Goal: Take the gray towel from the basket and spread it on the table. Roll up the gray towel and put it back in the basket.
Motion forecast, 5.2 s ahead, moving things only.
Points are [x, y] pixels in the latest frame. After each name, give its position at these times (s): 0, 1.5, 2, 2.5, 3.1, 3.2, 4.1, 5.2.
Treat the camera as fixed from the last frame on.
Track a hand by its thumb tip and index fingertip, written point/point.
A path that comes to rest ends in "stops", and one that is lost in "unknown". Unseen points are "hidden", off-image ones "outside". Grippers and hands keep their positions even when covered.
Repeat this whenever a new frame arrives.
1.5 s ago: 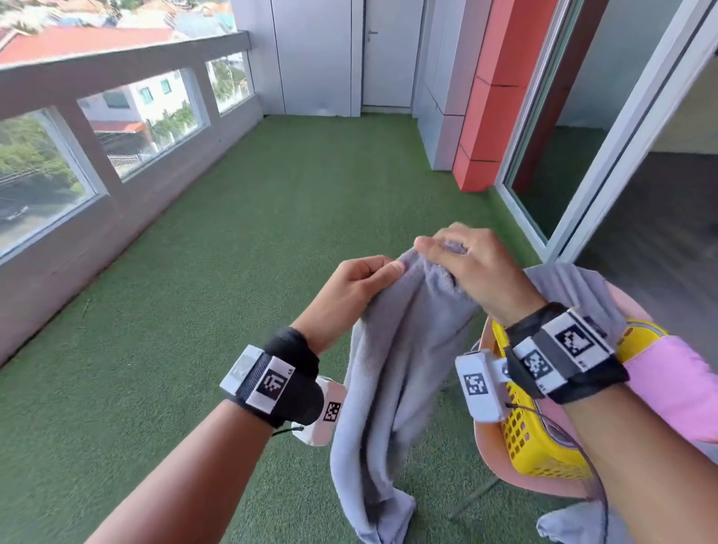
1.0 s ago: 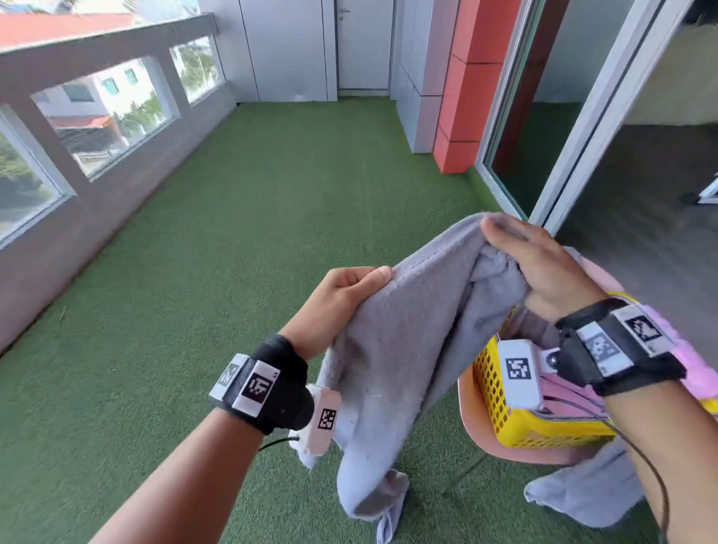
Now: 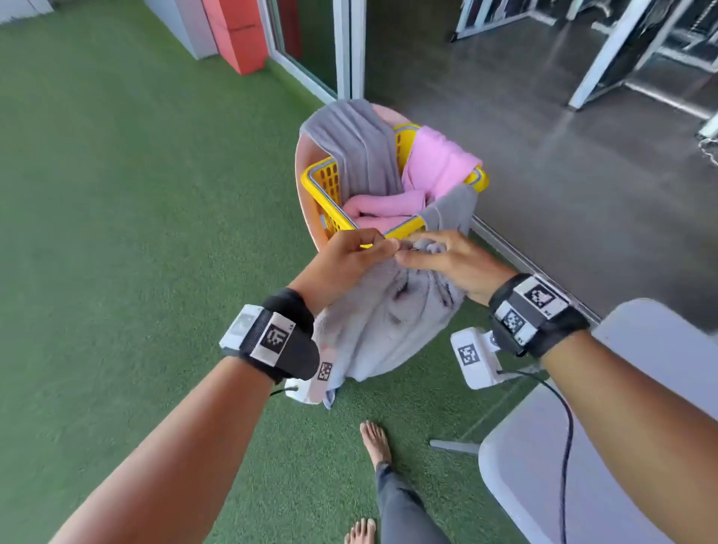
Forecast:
gray terry towel: [387, 314] [630, 428] [635, 429] [656, 451] outside outside outside outside
left hand: [398, 242]/[383, 266] outside outside/[694, 507] outside outside outside outside outside
right hand: [390, 257]/[389, 256] outside [709, 471]/outside outside outside outside outside outside

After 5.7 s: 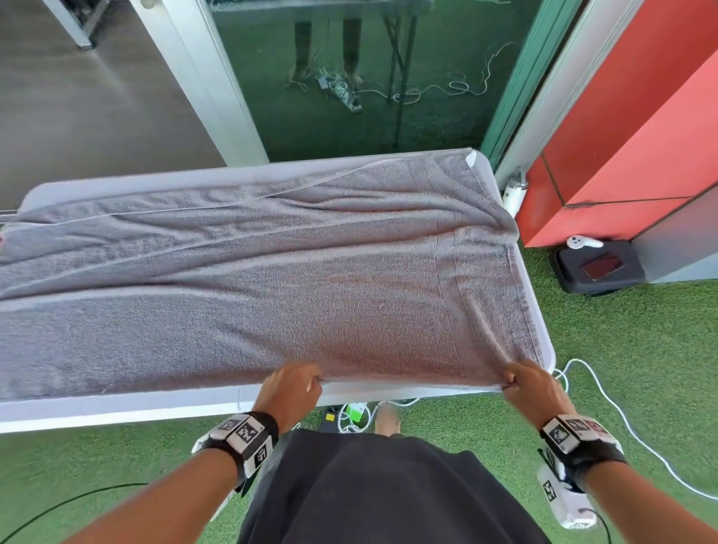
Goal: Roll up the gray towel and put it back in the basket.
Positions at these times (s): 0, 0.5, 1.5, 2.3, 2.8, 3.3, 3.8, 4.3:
gray terry towel: [269, 283] [256, 292] [175, 297] [163, 295] [160, 316] [296, 285] stops
left hand: [317, 376]/[319, 383] [253, 408]/[265, 404] outside outside outside unknown
right hand: [511, 389]/[502, 387] [373, 403]/[366, 404] [184, 403]/[182, 404] [183, 409]/[179, 409] [164, 455]/[156, 456] unknown

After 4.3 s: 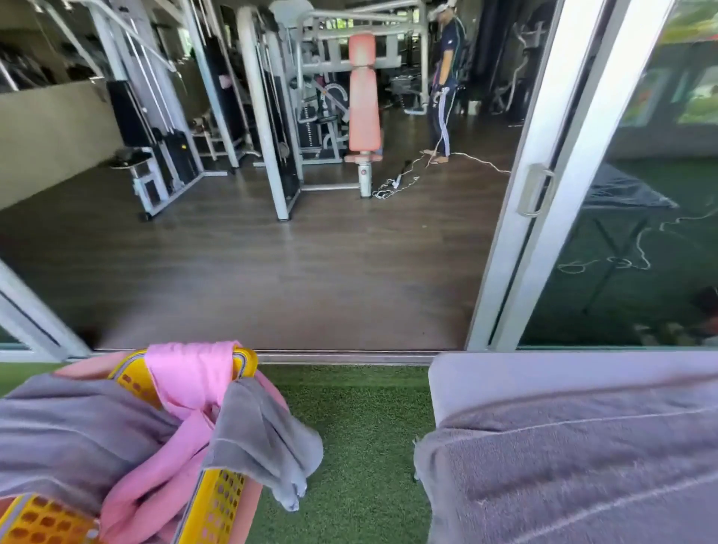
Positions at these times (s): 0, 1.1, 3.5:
gray terry towel: [595, 477] hidden [710, 460]

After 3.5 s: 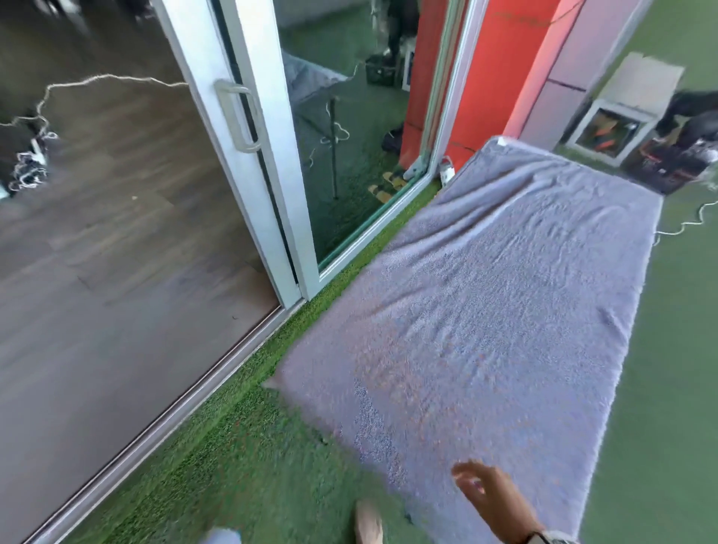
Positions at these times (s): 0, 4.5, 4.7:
gray terry towel: [505, 303] [548, 213] [547, 213]

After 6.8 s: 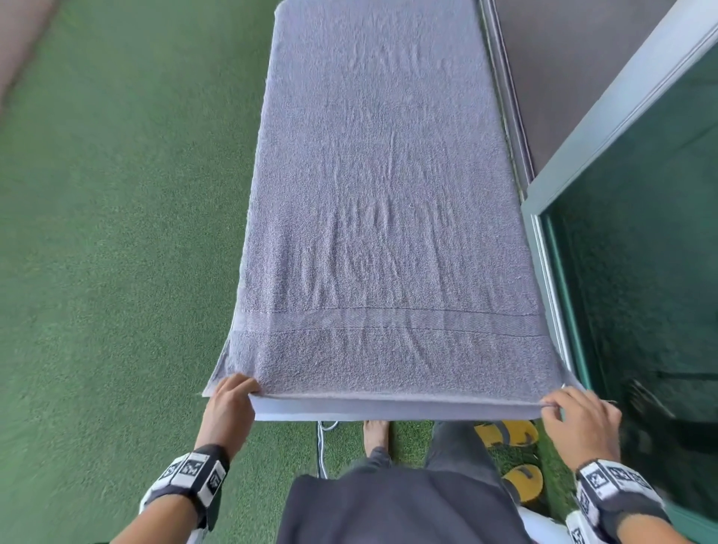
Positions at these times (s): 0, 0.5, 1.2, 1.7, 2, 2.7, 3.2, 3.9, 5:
left hand: [239, 399]/[259, 399] [245, 391]/[255, 374] [255, 375]/[260, 380] [269, 395]/[270, 372] [266, 377]/[269, 384] [255, 376]/[267, 369] [259, 392]/[268, 372] [253, 383]/[271, 359] [258, 382]/[275, 372]
right hand: [553, 413]/[544, 414] [544, 399]/[537, 389] [541, 381]/[535, 387] [534, 395]/[523, 378] [533, 378]/[525, 387] [536, 377]/[524, 364] [530, 390]/[523, 376] [526, 380]/[521, 365] [522, 371]/[513, 358]

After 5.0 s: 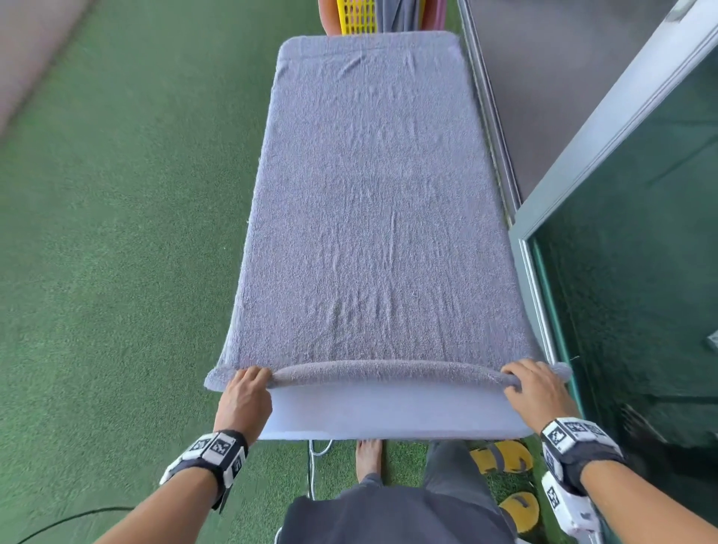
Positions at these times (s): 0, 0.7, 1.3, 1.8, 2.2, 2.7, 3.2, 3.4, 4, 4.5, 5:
gray terry towel: [379, 213] [381, 234] [380, 238] [383, 239] [380, 239] [382, 240] [380, 245] [381, 238] [380, 245] [380, 243] [382, 250]
left hand: [252, 397]/[269, 388] [244, 422]/[265, 402] [252, 405]/[268, 399] [263, 445]/[268, 405] [255, 434]/[267, 412] [253, 432]/[266, 418] [259, 440]/[265, 424] [256, 401]/[259, 382] [246, 422]/[259, 393] [269, 420]/[265, 394] [258, 427]/[263, 412]
right hand: [512, 388]/[503, 375] [517, 425]/[511, 416] [514, 397]/[506, 396] [503, 438]/[504, 407] [519, 421]/[505, 402] [521, 421]/[506, 403] [510, 425]/[504, 413] [514, 393]/[507, 369] [511, 418]/[509, 393] [511, 423]/[506, 403] [497, 413]/[490, 400]

